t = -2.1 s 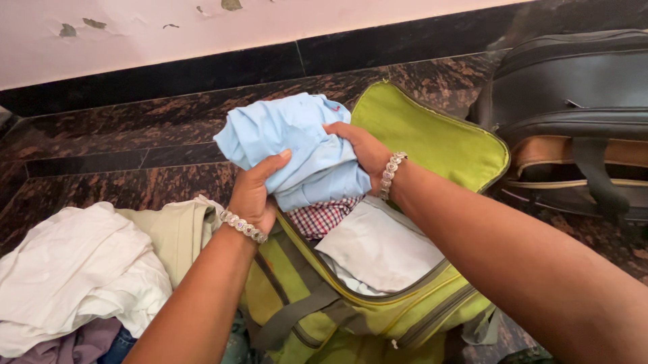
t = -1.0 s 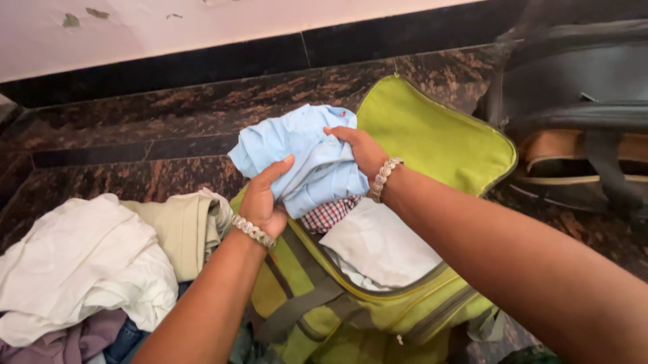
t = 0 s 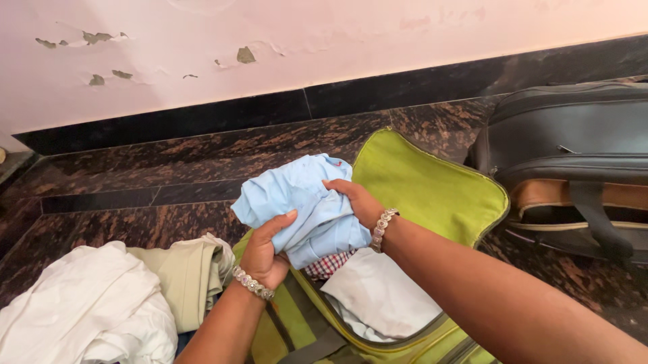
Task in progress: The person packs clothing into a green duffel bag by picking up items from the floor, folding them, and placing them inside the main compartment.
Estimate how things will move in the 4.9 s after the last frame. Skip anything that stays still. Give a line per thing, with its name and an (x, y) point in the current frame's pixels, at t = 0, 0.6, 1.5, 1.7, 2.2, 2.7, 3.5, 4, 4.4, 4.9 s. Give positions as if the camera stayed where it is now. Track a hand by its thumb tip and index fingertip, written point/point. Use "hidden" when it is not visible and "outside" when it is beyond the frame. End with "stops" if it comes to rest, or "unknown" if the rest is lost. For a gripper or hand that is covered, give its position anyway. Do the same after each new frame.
light blue folded shirt: (302, 206) (298, 210) (292, 206) (289, 208) (273, 219) (236, 230) (156, 265) (75, 312) (18, 343) outside
left hand: (290, 214)/(299, 202) (286, 222)/(298, 211) (258, 200)/(280, 192) (261, 203)/(271, 192) (256, 221)/(271, 217) (216, 237)/(232, 224) (128, 275)/(143, 255) (49, 322)/(72, 297) outside/(15, 332) outside
right hand: (327, 180)/(310, 194) (326, 187)/(310, 205) (320, 187)/(307, 195) (317, 192)/(308, 189) (302, 195)/(286, 212) (265, 201)/(250, 213) (183, 229)/(174, 232) (101, 273)/(100, 272) (62, 301)/(93, 274) (13, 346)/(63, 290)

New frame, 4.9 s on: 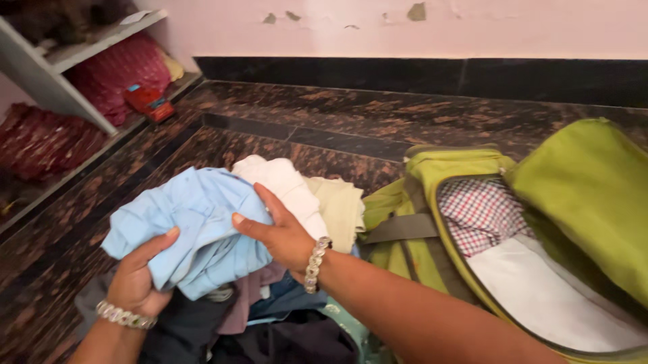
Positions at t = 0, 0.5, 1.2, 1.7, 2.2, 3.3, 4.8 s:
light blue folded shirt: (192, 229) (176, 235) (174, 234) (198, 222) (215, 224) (210, 242) (190, 241)
left hand: (173, 232)/(186, 224) (161, 237)/(174, 232) (170, 244)/(173, 224) (201, 226)/(175, 194) (218, 228)/(203, 208) (228, 236)/(215, 218) (231, 217)/(208, 204)
right hand: (236, 218)/(254, 189) (219, 228)/(238, 197) (201, 275)/(195, 212) (213, 294)/(202, 249) (228, 293)/(213, 251) (228, 240)/(223, 210) (263, 253)/(258, 215)

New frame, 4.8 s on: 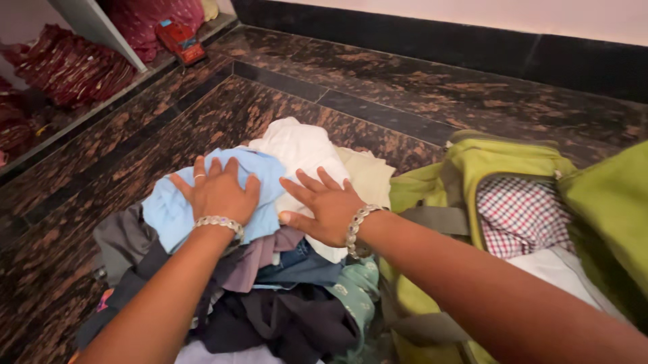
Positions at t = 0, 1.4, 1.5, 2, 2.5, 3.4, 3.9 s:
light blue folded shirt: (211, 197) (223, 205) stops
left hand: (254, 179)/(232, 161) (493, 195)/(483, 165) (503, 200)/(495, 171) (535, 214)/(528, 183) (527, 226)/(520, 194) (547, 282)/(551, 244) (527, 296)/(522, 257)
right hand: (284, 222)/(282, 181) (510, 212)/(500, 175) (521, 215)/(510, 176) (545, 229)/(536, 183) (532, 234)/(531, 195) (555, 254)/(553, 222) (533, 273)/(525, 244)

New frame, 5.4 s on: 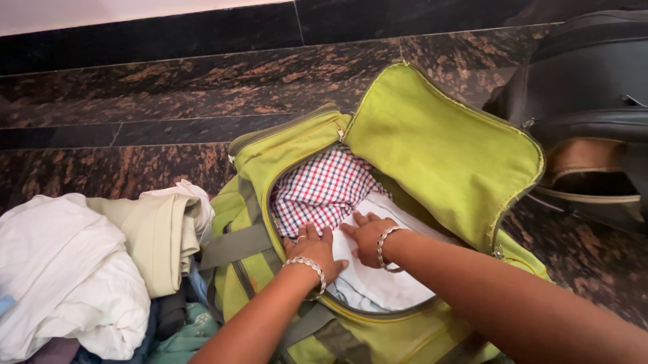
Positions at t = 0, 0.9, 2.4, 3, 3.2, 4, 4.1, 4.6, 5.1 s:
left hand: (346, 264)/(325, 227) (323, 216)/(293, 185) (361, 257)/(352, 232) (367, 259)/(358, 229) (358, 246)/(353, 238) (371, 285)/(345, 220) (376, 289)/(350, 223) (401, 347)/(408, 278) (398, 302)/(402, 287)
right hand: (357, 255)/(341, 224) (344, 241)/(331, 213) (373, 258)/(354, 225) (366, 229)/(359, 205) (366, 229)/(359, 203) (379, 241)/(344, 209) (378, 238)/(346, 208) (376, 241)/(340, 213) (377, 235)/(342, 209)

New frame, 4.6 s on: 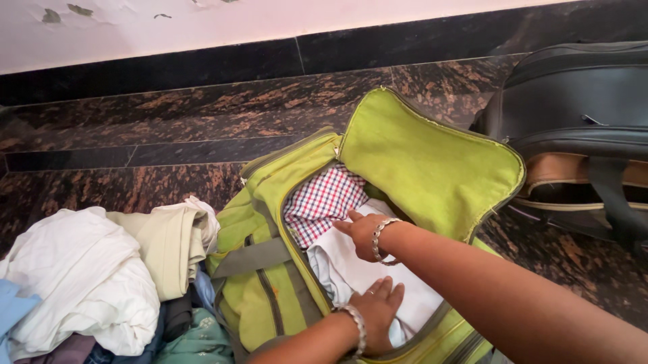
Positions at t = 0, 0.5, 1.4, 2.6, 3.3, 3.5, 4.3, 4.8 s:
pale grey-white folded trousers: (377, 273) (378, 270) (381, 261) (377, 255) (373, 252) (371, 243) (371, 234) (373, 253)
left hand: (394, 349)/(400, 283) (390, 305)/(394, 292) (356, 234)/(352, 230) (359, 261)/(346, 228) (359, 253)/(348, 219) (354, 243)/(335, 208) (359, 238)/(343, 193) (361, 258)/(348, 216)
right hand: (369, 247)/(335, 222) (370, 242)/(337, 219) (385, 272)/(371, 245) (405, 263)/(388, 233) (382, 241)/(366, 220) (379, 228)/(359, 204) (377, 221)/(355, 193) (380, 245)/(361, 221)

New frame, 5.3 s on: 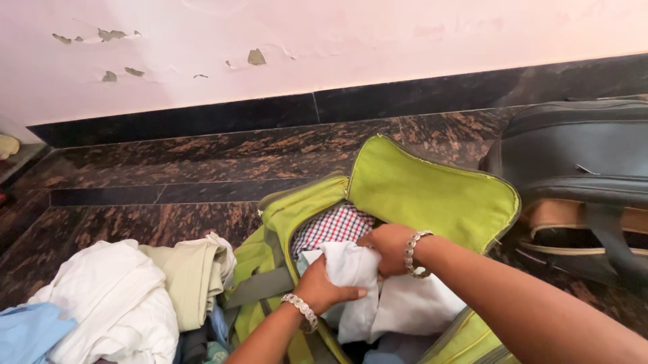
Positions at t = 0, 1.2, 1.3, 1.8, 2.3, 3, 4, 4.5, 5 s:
pale grey-white folded trousers: (379, 290) (370, 251) (368, 245) (362, 231) (361, 214) (373, 191) (360, 174) (367, 187) (362, 206)
left hand: (363, 295)/(351, 255) (339, 248)/(333, 224) (336, 239)/(330, 216) (330, 227)/(320, 208) (338, 224)/(323, 204) (360, 244)/(353, 209) (327, 193)/(292, 172) (289, 187)/(308, 191) (279, 215)/(318, 210)
right hand: (382, 279)/(362, 255) (358, 229)/(350, 202) (353, 219)/(350, 190) (353, 224)/(395, 163) (393, 201)/(374, 229) (397, 177)/(356, 180) (421, 136)/(375, 144) (419, 162)/(376, 170) (404, 181)/(363, 190)

